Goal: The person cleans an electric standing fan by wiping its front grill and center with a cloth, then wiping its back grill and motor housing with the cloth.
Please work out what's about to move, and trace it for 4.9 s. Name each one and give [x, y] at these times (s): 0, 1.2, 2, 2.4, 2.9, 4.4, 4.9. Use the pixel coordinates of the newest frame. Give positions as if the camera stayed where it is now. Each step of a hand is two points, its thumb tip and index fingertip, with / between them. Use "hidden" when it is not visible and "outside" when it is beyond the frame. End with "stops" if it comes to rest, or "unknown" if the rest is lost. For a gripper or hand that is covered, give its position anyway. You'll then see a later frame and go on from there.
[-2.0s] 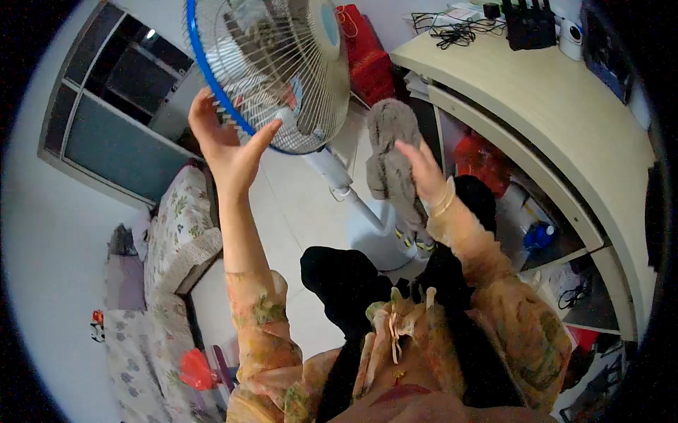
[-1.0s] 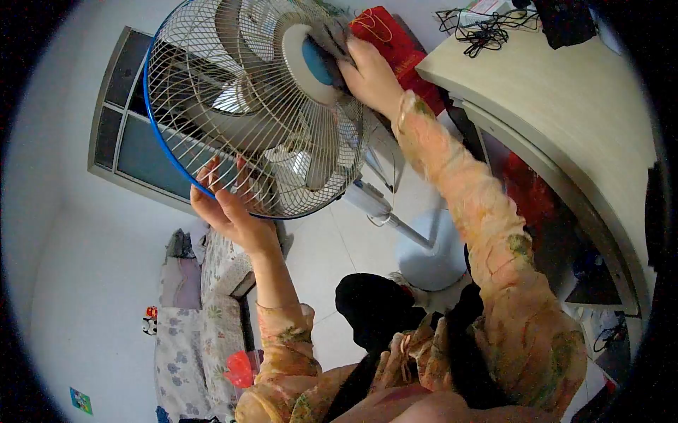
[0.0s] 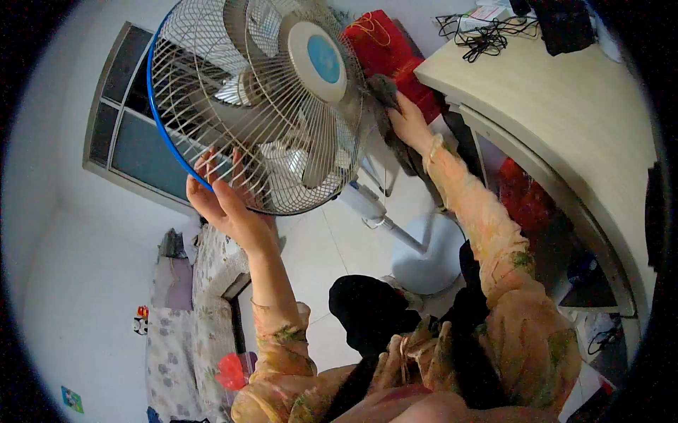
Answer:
white and blue standing fan: [273, 108] [279, 157] [271, 132] [257, 160] [272, 140] [179, 244] [202, 214]
gray cloth with yellow stripes: [394, 122] [414, 166] [398, 165] [403, 164] [414, 169] [342, 221] [225, 240]
left hand: [210, 183]/[202, 164] [350, 178]/[336, 178] [337, 188]/[335, 185] [329, 199]/[316, 181] [324, 206]/[313, 195] [87, 239]/[80, 232] [90, 202]/[108, 186]
right hand: [386, 108]/[383, 92] [403, 146]/[401, 135] [392, 146]/[391, 137] [404, 140]/[403, 132] [416, 159]/[415, 153] [299, 168]/[284, 114] [82, 175]/[81, 175]

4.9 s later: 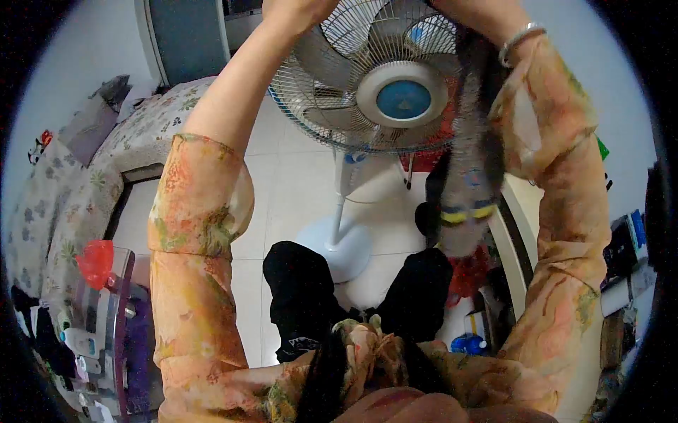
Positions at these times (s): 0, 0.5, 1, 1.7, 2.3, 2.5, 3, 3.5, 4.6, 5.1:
gray cloth with yellow stripes: [469, 143] [432, 167] [471, 145] [470, 159] [461, 161] [496, 161] [467, 149] [460, 193] [455, 203] [496, 173]
right hand: outside [433, 63]/[418, 34] [480, 18]/outside [470, 13]/outside [473, 81]/[465, 55] [514, 13]/outside [489, 44]/[493, 30] [462, 116]/[458, 95] [456, 106]/[459, 92] [526, 56]/[525, 36]

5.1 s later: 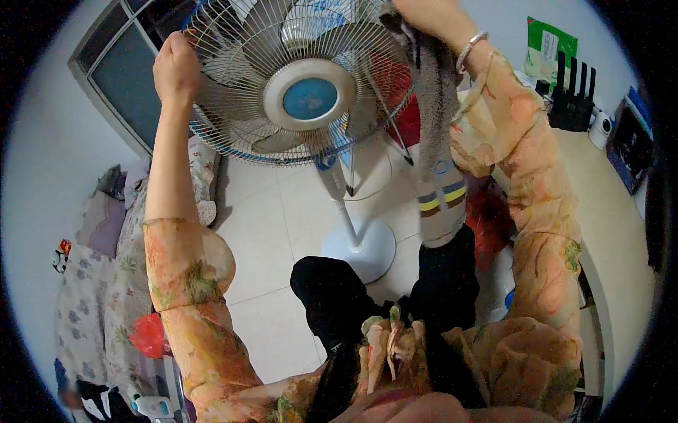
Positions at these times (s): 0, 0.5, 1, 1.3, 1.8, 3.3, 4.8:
gray cloth with yellow stripes: [436, 122] [406, 145] [396, 161] [435, 129] [404, 169] [381, 190] [408, 163]
right hand: outside [372, 38]/[370, 19] [363, 79]/[356, 61] [408, 10]/outside [371, 70]/[371, 52] [355, 118]/[350, 101] [399, 84]/[410, 64]

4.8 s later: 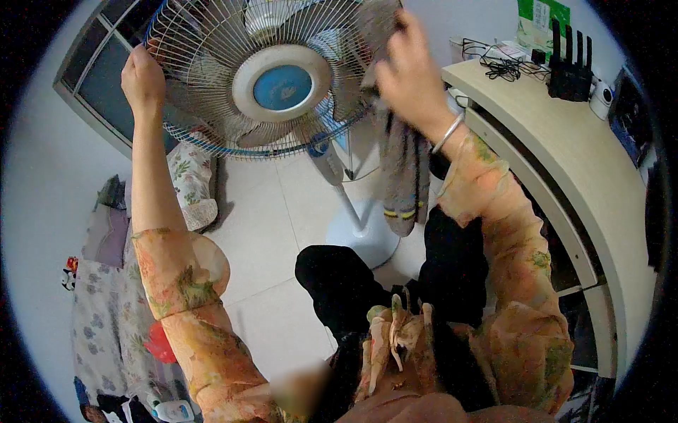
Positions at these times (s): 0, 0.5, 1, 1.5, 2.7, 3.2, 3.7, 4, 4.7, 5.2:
gray cloth with yellow stripes: [400, 143] [361, 24] [378, 163] [403, 33] [408, 45] [367, 166] [414, 126] [410, 108] [338, 162] [349, 179]
left hand: [140, 47]/[154, 47] [136, 51]/[153, 49] [137, 50]/[153, 52] [138, 50]/[155, 52] [141, 50]/[153, 50] [139, 50]/[152, 56] [137, 53]/[150, 58] stops
right hand: [382, 59]/[392, 36] [379, 45]/[376, 21] [368, 81]/[365, 65] [395, 44]/[404, 24] [405, 43]/[412, 23] [345, 96]/[354, 72] [407, 54]/[416, 35] [398, 60]/[412, 44] [298, 93]/[291, 80] [326, 134]/[316, 127]

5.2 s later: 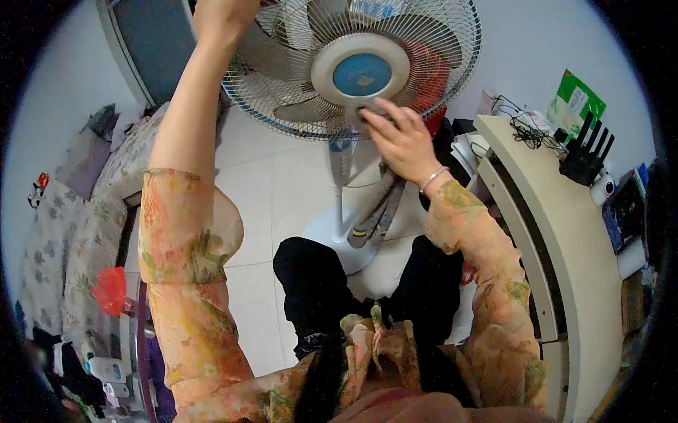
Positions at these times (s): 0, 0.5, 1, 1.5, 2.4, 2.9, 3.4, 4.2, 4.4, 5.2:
gray cloth with yellow stripes: [385, 185] [369, 61] [376, 177] [360, 98] [364, 145] [404, 144] [404, 196] [409, 211] [409, 217] [403, 212]
left hand: outside outside outside outside outside outside outside [112, 27]/outside [92, 109]/[111, 57] [248, 173]/[230, 157]
right hand: [378, 136]/[372, 125] [379, 88]/[376, 75] [385, 124]/[379, 112] [362, 119]/[352, 109] [340, 84]/[326, 71] [417, 76]/[406, 51] [410, 166]/[405, 146] [425, 186]/[423, 178] [427, 188]/[430, 183] [418, 186]/[416, 178]

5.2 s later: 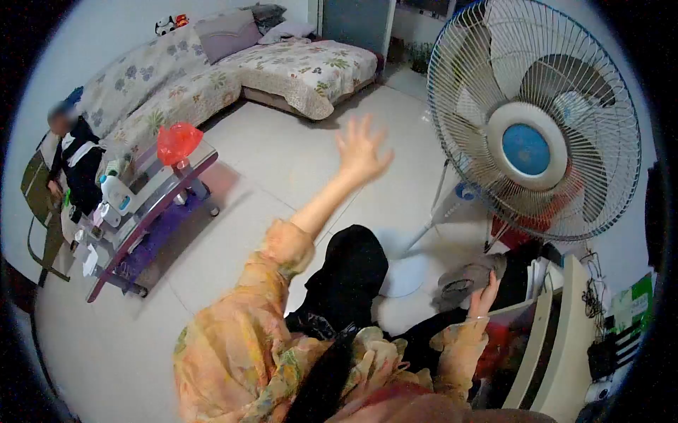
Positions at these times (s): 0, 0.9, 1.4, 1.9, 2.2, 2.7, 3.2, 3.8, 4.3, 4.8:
gray cloth with yellow stripes: [466, 282] [433, 251] [417, 287] [433, 276] [446, 271] [459, 284] [457, 294] [455, 295] [444, 287] [453, 290]
left hand: [390, 154]/[385, 129] [406, 234]/[412, 235] [420, 255]/[423, 254] [432, 255]/[436, 250] [436, 261]/[438, 254] [451, 272]/[458, 253] [454, 279]/[457, 268] [450, 273]/[452, 270] [451, 247]/[452, 245] [499, 232]/[500, 231]
right hand: [494, 273]/[495, 265] [468, 251]/[464, 245] [441, 254]/[440, 248] [460, 268]/[462, 260] [473, 265]/[484, 250] [487, 277]/[502, 259] [492, 285]/[507, 272] [496, 283]/[504, 276] [491, 299]/[494, 296] [472, 308]/[474, 298]

